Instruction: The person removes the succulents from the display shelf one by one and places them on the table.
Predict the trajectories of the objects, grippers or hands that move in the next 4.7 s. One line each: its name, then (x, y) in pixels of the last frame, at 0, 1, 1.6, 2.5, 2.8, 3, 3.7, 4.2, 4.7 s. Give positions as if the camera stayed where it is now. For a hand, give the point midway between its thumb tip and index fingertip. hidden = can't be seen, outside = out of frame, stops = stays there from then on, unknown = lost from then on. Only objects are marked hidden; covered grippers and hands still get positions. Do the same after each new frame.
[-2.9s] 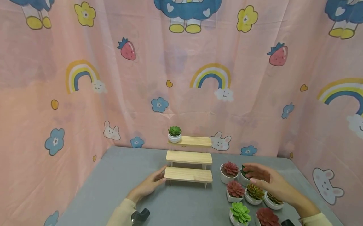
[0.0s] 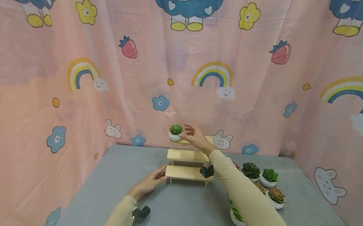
green succulent in round white pot: (176, 132) (176, 133) (179, 132) (189, 138) (193, 139) (195, 141) (206, 149) (221, 158) (240, 163)
right hand: (187, 129) (180, 130) (182, 131) (192, 137) (195, 139) (197, 140) (208, 148) (224, 155) (243, 159)

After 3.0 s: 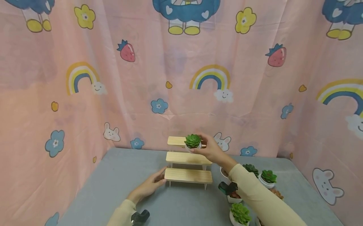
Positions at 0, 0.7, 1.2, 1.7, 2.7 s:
green succulent in round white pot: (193, 143) (204, 151) (220, 159) (238, 165) (271, 183)
right hand: (195, 142) (206, 149) (223, 156) (241, 160) (273, 179)

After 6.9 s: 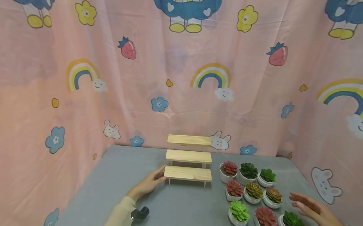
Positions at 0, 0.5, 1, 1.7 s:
right hand: (295, 194) (291, 187) (277, 178) unknown

